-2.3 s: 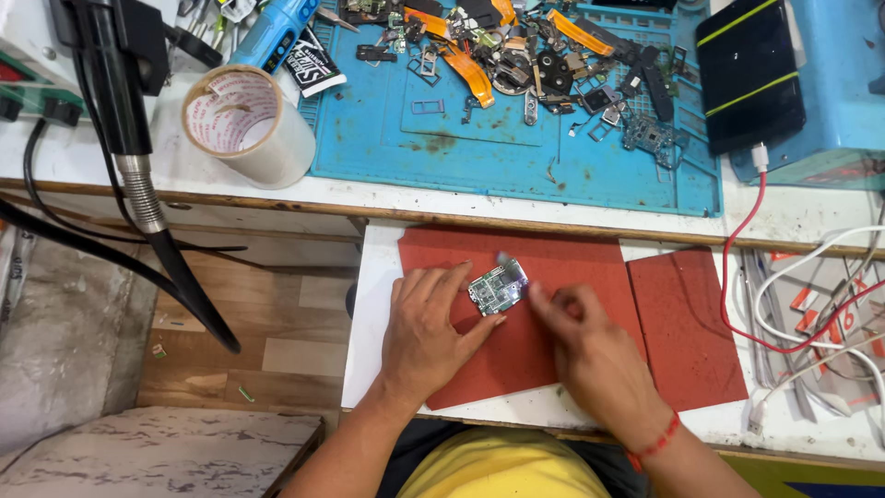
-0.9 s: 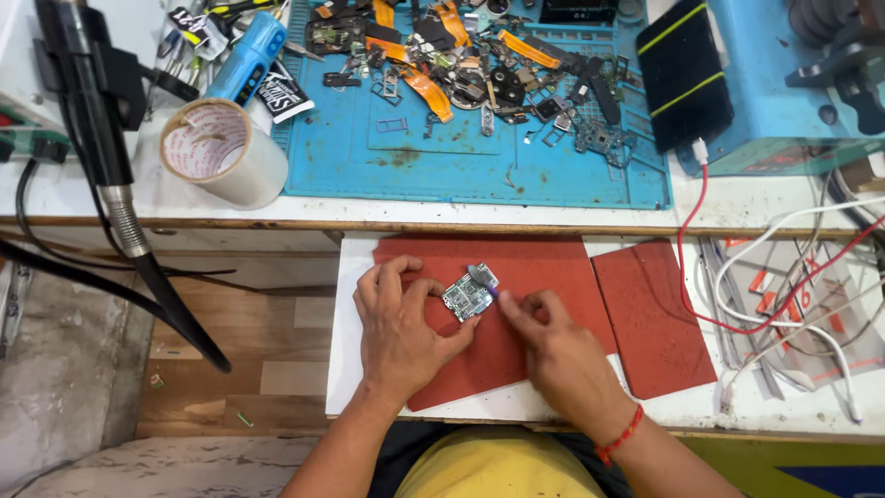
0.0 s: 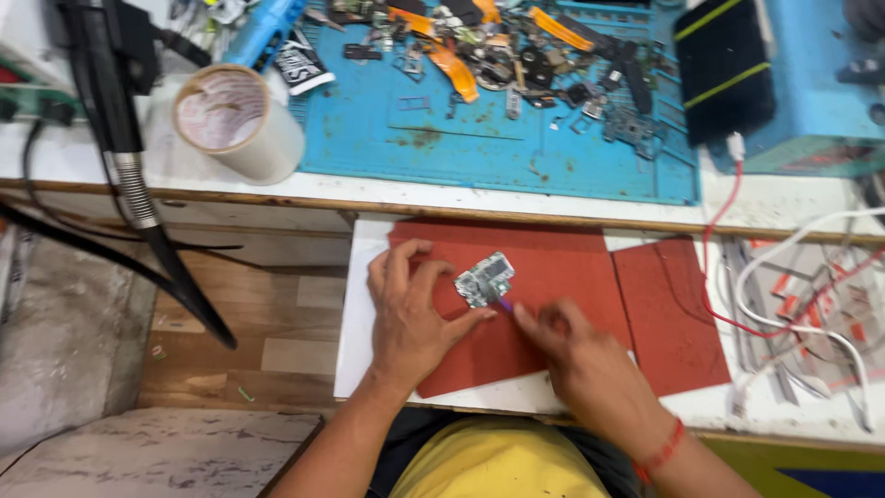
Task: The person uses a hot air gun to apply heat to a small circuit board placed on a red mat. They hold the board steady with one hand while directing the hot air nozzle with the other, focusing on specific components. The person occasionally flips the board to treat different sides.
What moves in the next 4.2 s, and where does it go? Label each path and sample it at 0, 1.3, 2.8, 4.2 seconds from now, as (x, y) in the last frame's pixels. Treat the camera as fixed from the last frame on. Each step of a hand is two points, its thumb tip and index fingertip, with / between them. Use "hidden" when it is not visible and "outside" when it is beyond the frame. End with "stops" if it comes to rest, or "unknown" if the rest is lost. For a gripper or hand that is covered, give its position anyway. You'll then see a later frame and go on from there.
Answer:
purple and teal toothbrush: (517, 315) (507, 300) (505, 305) (510, 309)
right hand: (560, 358)/(516, 306) (539, 327)/(498, 293) (547, 339)/(497, 294) (551, 350)/(508, 292)

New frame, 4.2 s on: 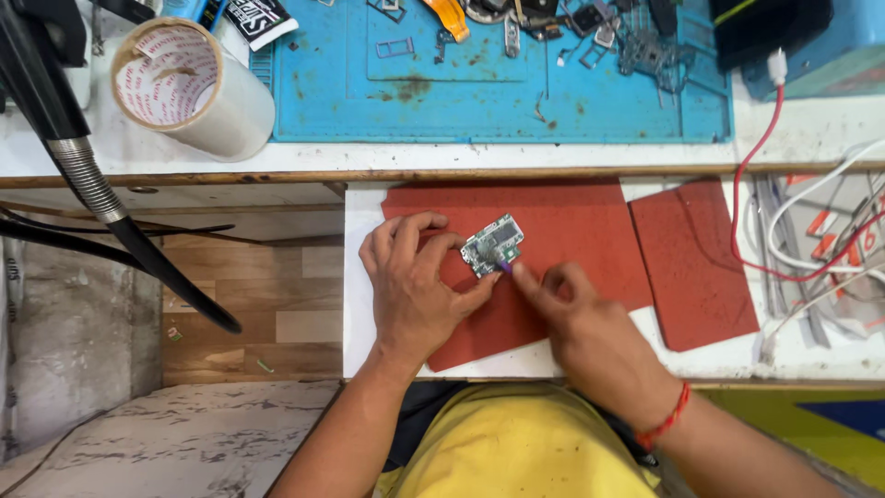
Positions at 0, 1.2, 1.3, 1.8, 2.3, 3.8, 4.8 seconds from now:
purple and teal toothbrush: (520, 281) (526, 243) (519, 286) (517, 276) (520, 263) (528, 249) (531, 267)
right hand: (566, 322)/(517, 264) (563, 278)/(524, 233) (568, 320)/(513, 270) (557, 310)/(508, 260) (557, 295)/(510, 254) (564, 281)/(520, 229) (575, 299)/(521, 250)

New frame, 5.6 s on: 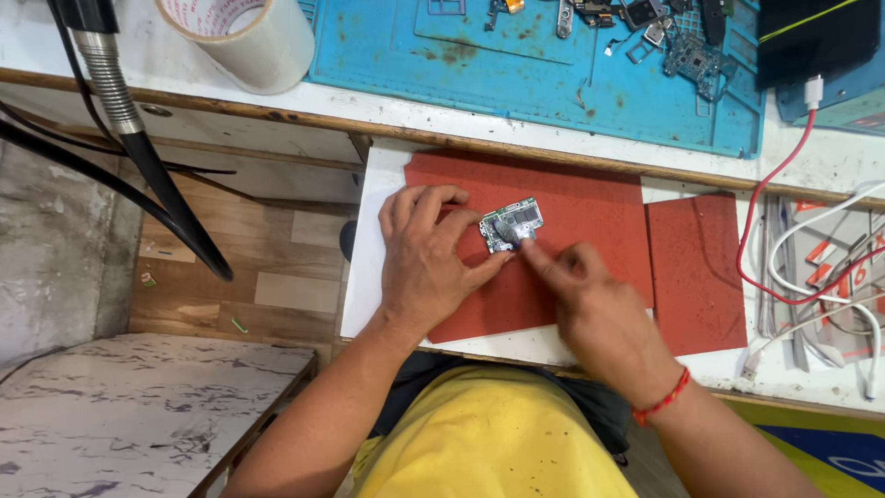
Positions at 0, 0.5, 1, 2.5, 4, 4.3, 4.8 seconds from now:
purple and teal toothbrush: (536, 259) (548, 225) (633, 232) (638, 227) stops
black hot air gun with hose: (86, 12) (86, 12) (86, 12) (391, 248) (396, 257) (412, 268) (406, 270)
left hand: (503, 258)/(477, 223) (507, 266)/(480, 220) (139, 18)/outside (440, 221)/(452, 220) (454, 235)/(448, 224) (467, 239)/(457, 222) (458, 245)/(455, 241)
right hand: (570, 293)/(529, 246) (581, 257)/(542, 212) (656, 257)/(683, 215) (522, 259)/(536, 190) (541, 242)/(530, 205) (544, 237)/(529, 199) (540, 244)/(528, 208)

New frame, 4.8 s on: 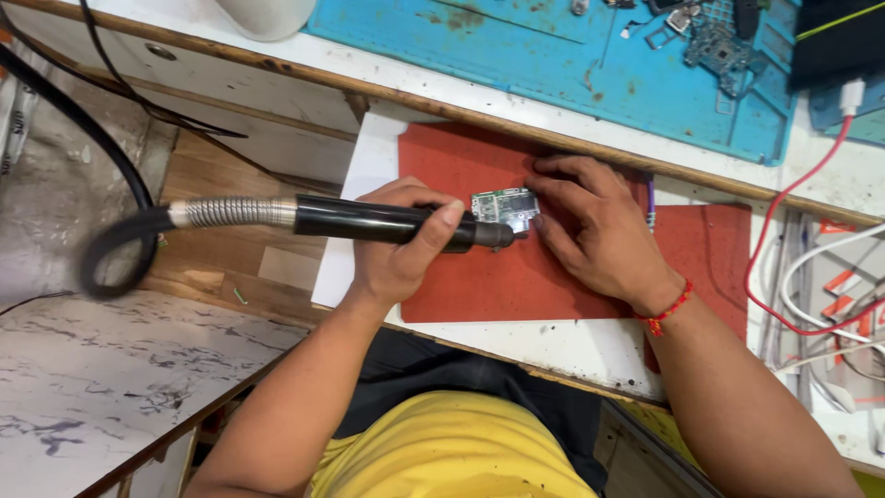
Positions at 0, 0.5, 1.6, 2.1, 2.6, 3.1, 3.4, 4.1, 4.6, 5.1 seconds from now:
small green circuit board: (505, 212) (514, 200) (500, 203) (500, 195) (502, 202) (499, 206) (498, 204) (505, 204) (506, 192) (503, 195)
black hot air gun with hose: (387, 224) (409, 217) (387, 230) (379, 226) (370, 218) (362, 217) (368, 227) (387, 225) (394, 231) (382, 227)
left hand: (446, 205)/(447, 205) (465, 201)/(463, 195) (464, 216)/(457, 197) (456, 204)/(449, 189) (438, 186)/(425, 170) (427, 183)/(424, 173) (440, 202)/(438, 190) (468, 207)/(456, 189) (475, 220)/(463, 198) (465, 209)/(448, 181)

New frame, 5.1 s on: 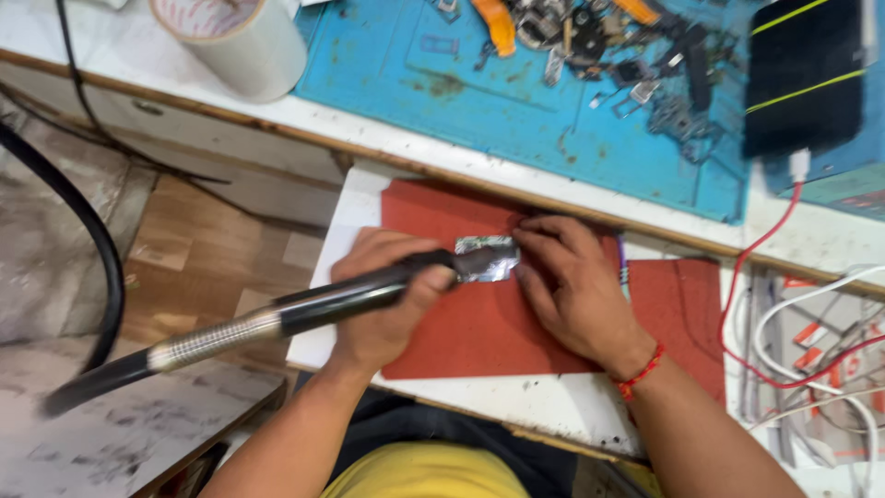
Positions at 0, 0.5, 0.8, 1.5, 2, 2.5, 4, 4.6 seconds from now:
small green circuit board: (487, 257) (485, 260) (486, 259) (481, 258) (479, 258) (480, 256) (473, 265) (471, 271)
black hot air gun with hose: (368, 293) (350, 285) (346, 281) (354, 279) (363, 288) (366, 294) (349, 304) (338, 312)
left hand: (449, 276)/(434, 246) (424, 254)/(413, 237) (417, 249)/(409, 234) (428, 255)/(416, 235) (444, 277)/(434, 254) (449, 280)/(438, 257) (428, 289)/(419, 271) (411, 286)/(402, 266)
right hand: (521, 269)/(517, 231) (519, 270)/(515, 236) (520, 268)/(518, 235) (514, 270)/(506, 232) (513, 270)/(506, 234) (513, 268)/(508, 230) (508, 276)/(505, 239) (508, 278)/(502, 242)

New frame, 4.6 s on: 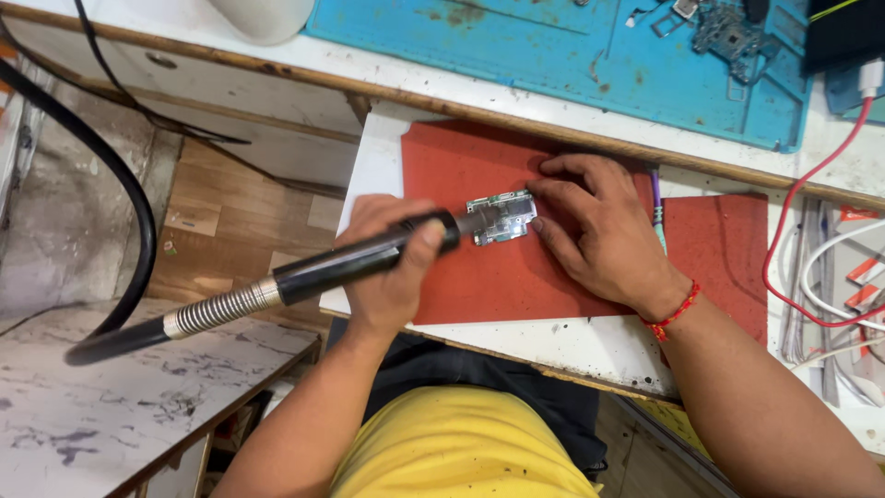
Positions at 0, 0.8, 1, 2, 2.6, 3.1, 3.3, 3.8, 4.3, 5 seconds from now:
black hot air gun with hose: (368, 257) (373, 251) (382, 260) (373, 252) (382, 255) (377, 255) (369, 254) (379, 253) (390, 261) (391, 263)
left hand: (441, 228)/(430, 211) (450, 225)/(440, 210) (462, 243)/(451, 220) (450, 223)/(431, 197) (461, 230)/(440, 202) (456, 231)/(436, 206) (450, 231)/(433, 208) (459, 236)/(442, 205) (472, 251)/(457, 219) (472, 251)/(454, 215)

